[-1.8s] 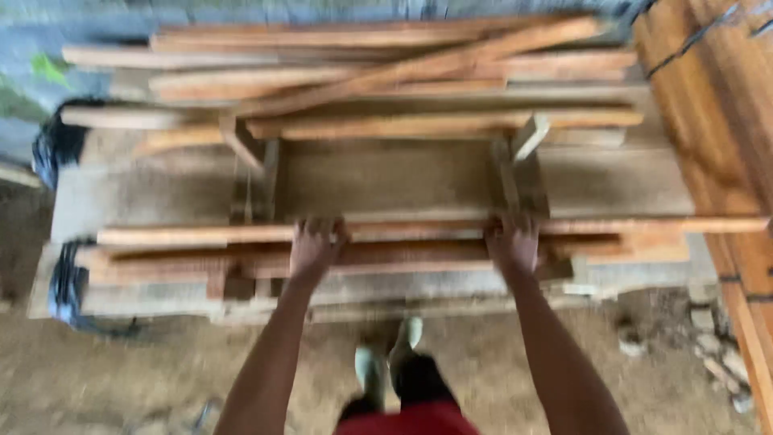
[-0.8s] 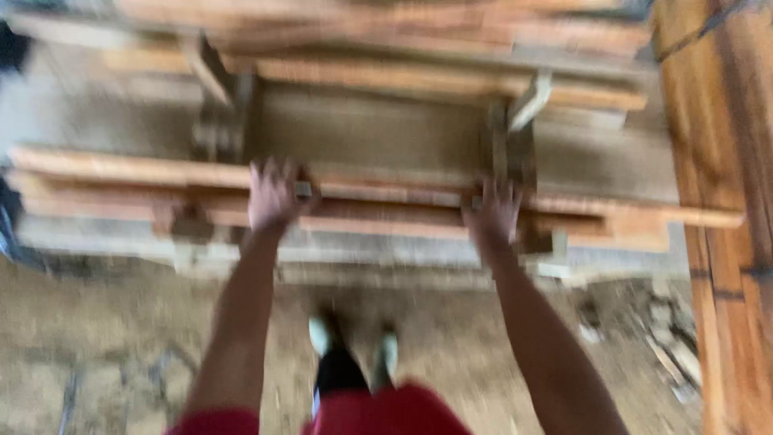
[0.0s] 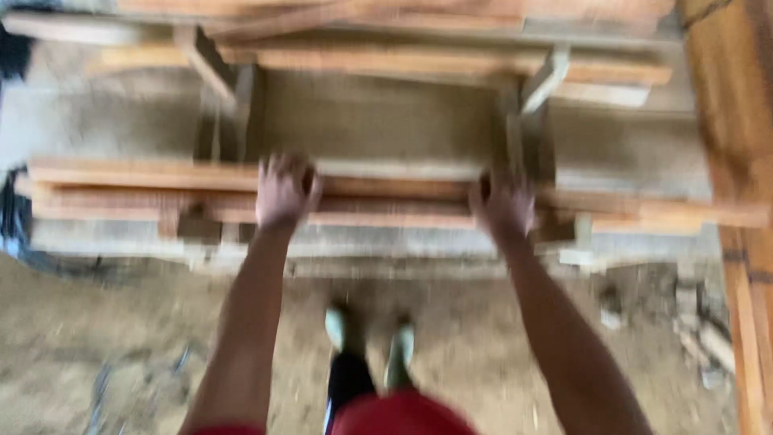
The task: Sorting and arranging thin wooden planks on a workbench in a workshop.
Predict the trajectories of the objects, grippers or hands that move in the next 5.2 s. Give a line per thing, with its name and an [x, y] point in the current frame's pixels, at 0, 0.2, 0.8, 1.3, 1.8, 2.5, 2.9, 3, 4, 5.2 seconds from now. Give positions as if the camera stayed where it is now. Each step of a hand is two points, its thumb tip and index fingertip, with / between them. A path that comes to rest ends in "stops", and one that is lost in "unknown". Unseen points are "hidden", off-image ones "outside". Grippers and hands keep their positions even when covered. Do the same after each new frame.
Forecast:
extra-long orange wooden plank: [393, 190] [388, 194] [391, 193] [390, 196] [391, 199] [394, 204] [396, 209] [396, 209] [400, 203] [409, 204]
left hand: [318, 174]/[309, 169] [314, 175]/[303, 189] [318, 167]/[307, 184] [314, 177]/[304, 189] [314, 181]/[303, 190] [315, 188]/[308, 200] [317, 191]/[311, 202] [316, 192]/[311, 204] [343, 209]/[321, 200] [334, 194]/[326, 195]
right hand: [472, 181]/[487, 168] [478, 181]/[488, 191] [479, 180]/[489, 195] [479, 187]/[486, 200] [474, 192]/[484, 201] [472, 197]/[485, 205] [470, 199]/[484, 210] [469, 200]/[484, 211] [459, 213]/[477, 205] [460, 218]/[481, 205]

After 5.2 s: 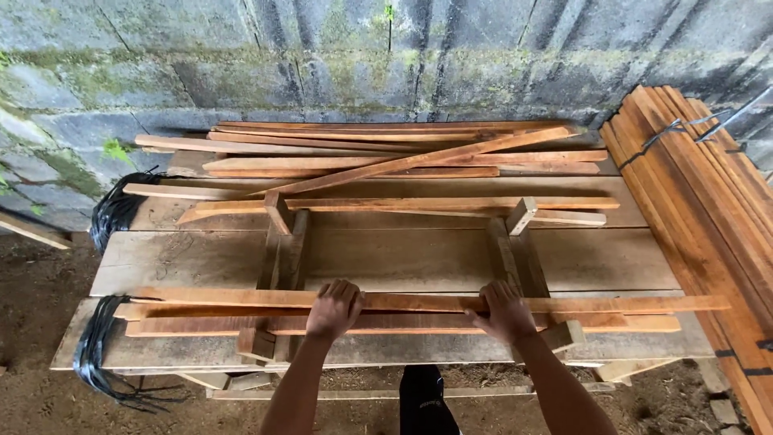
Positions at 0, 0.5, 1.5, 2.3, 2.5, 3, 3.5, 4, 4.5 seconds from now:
left hand: [361, 297]/[354, 298] [370, 301]/[354, 295] [346, 305]/[334, 297] [339, 304]/[331, 303] [341, 302]/[333, 302] [360, 340]/[352, 302] stops
right hand: [468, 313]/[484, 300] [470, 307]/[484, 299] [481, 307]/[490, 297] [483, 304]/[494, 294] [481, 304]/[493, 292] [482, 332]/[492, 300] stops

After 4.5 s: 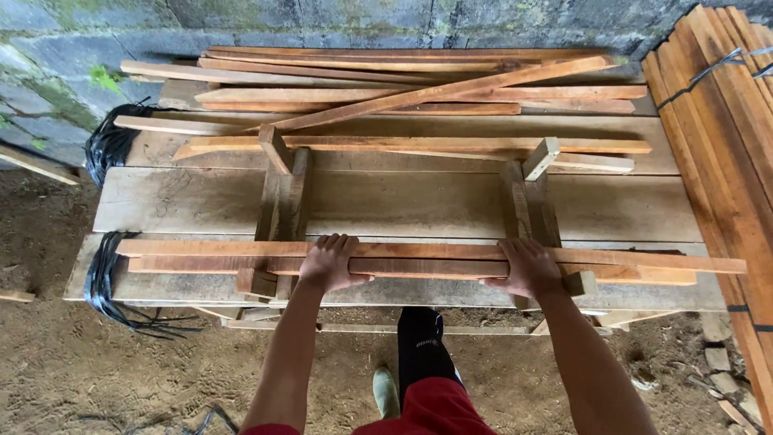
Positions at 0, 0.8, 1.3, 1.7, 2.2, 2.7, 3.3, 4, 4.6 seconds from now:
golden-orange wooden plank: [418, 144] [418, 144] [418, 144] [418, 144] [418, 144] [410, 142] [423, 123] [423, 202] [420, 209]
left hand: [363, 278]/[354, 246] [338, 223]/[333, 221] [336, 234]/[333, 236] [342, 171]/[342, 169] [352, 168]/[337, 148] [350, 160]/[339, 145] [337, 142]/[335, 121] [345, 217]/[338, 198] [357, 221]/[344, 217]
right hand: [487, 280]/[500, 248] [507, 228]/[513, 239] [498, 240]/[510, 249] [482, 176]/[488, 175] [442, 148]/[452, 128] [460, 151]/[465, 139] [498, 129]/[498, 112] [466, 216]/[467, 195] [450, 219]/[469, 223]

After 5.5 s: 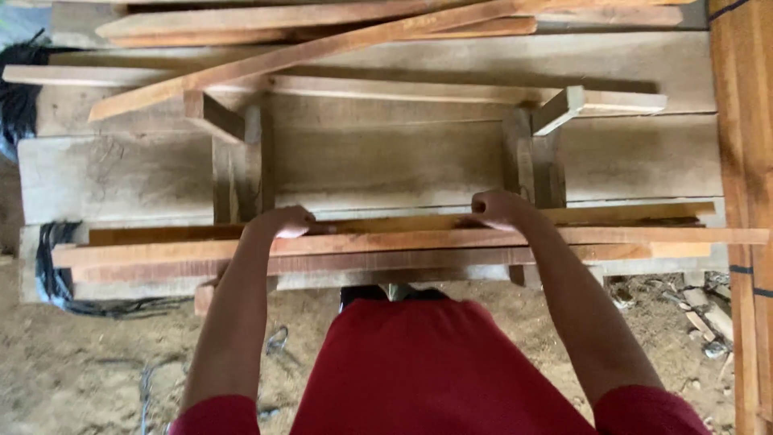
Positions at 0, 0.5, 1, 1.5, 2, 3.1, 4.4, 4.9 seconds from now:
orange plank with slanted tip: [362, 36] [362, 36] [362, 36] [362, 36] [362, 36] [375, 32] [381, 74] [381, 74]
peach plank with pointed tip: [386, 11] [386, 11] [386, 11] [386, 11] [386, 11] [386, 11] [389, 39] [393, 57]
left hand: [315, 227]/[310, 233] [327, 207]/[312, 215] [315, 213]/[304, 230] [311, 228]/[305, 226] [312, 217]/[306, 217] [309, 86]/[287, 60] [288, 59]/[270, 46] [303, 38]/[286, 7]
right hand: [462, 217]/[476, 220] [481, 202]/[506, 217] [504, 203]/[516, 222] [506, 207]/[515, 213] [506, 202]/[512, 203] [452, 48]/[457, 18] [444, 53]/[456, 49] [443, 38]/[454, 5]

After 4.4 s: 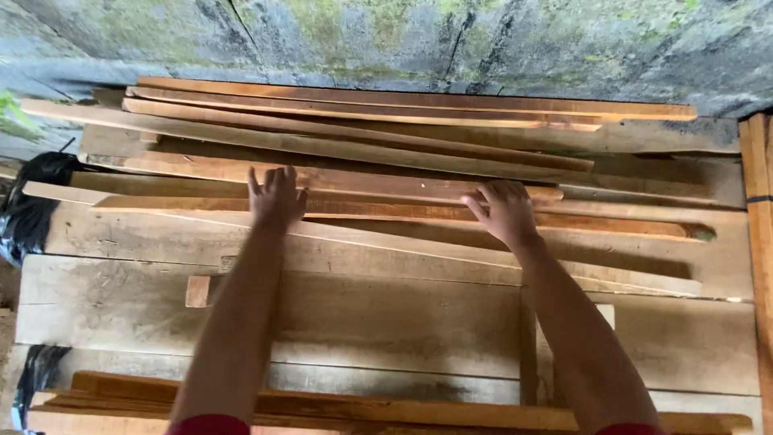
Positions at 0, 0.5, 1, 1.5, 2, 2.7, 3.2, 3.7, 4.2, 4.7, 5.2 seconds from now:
extra-long orange wooden plank: [405, 427] [405, 427] [405, 427] [405, 427] [405, 427] [405, 427] [405, 427] [405, 427] [405, 427] [405, 427] outside
reddish-brown wooden plank: [360, 133] [360, 133] [361, 162] [375, 178] [367, 235] [376, 417] [361, 426] [370, 420] [376, 420] hidden hidden
peach plank with pointed tip: [411, 188] [407, 209] stops
long pale wooden plank: [368, 152] [368, 152] [373, 180] [350, 170] stops
left hand: [306, 187]/[289, 175] [323, 168]/[310, 136] [331, 170]/[315, 152] [306, 171]/[304, 156] [312, 225]/[297, 214] [280, 401]/[263, 381] [289, 419]/[277, 408] [304, 411]/[297, 400] [324, 406]/[316, 399] [305, 386]/[285, 388] [298, 420]/[292, 414]
right hand: [466, 196]/[480, 193] [466, 180]/[480, 148] [457, 181]/[477, 160] [491, 190]/[492, 161] [477, 233]/[487, 211] [467, 419]/[484, 390] [460, 414]/[470, 398] [457, 420]/[472, 405] [459, 417]/[472, 398] [471, 403]/[484, 402] [468, 432]/[487, 420]

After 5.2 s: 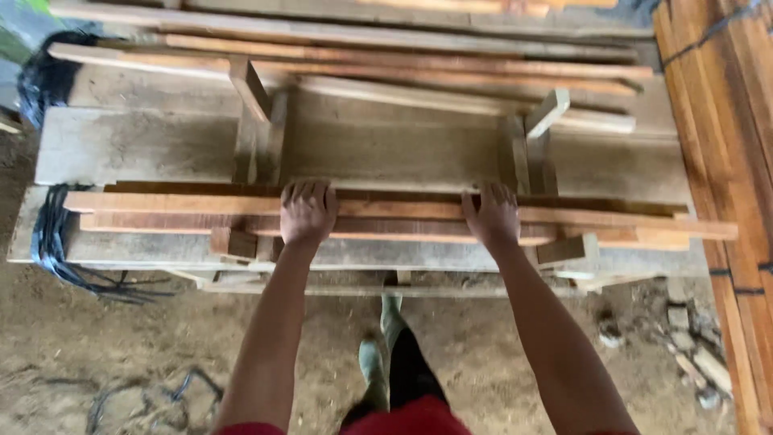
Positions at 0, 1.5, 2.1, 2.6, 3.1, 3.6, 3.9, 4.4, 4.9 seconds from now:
extra-long orange wooden plank: [399, 209] [413, 221] [414, 220] [413, 220] [409, 219] [402, 218] [403, 214] [405, 216] [410, 217]
left hand: [331, 187]/[324, 191] [335, 202]/[332, 198] [335, 202]/[328, 202] [337, 203]/[332, 204] [327, 200]/[316, 190] [330, 203]/[321, 192] [324, 198]/[324, 194] stops

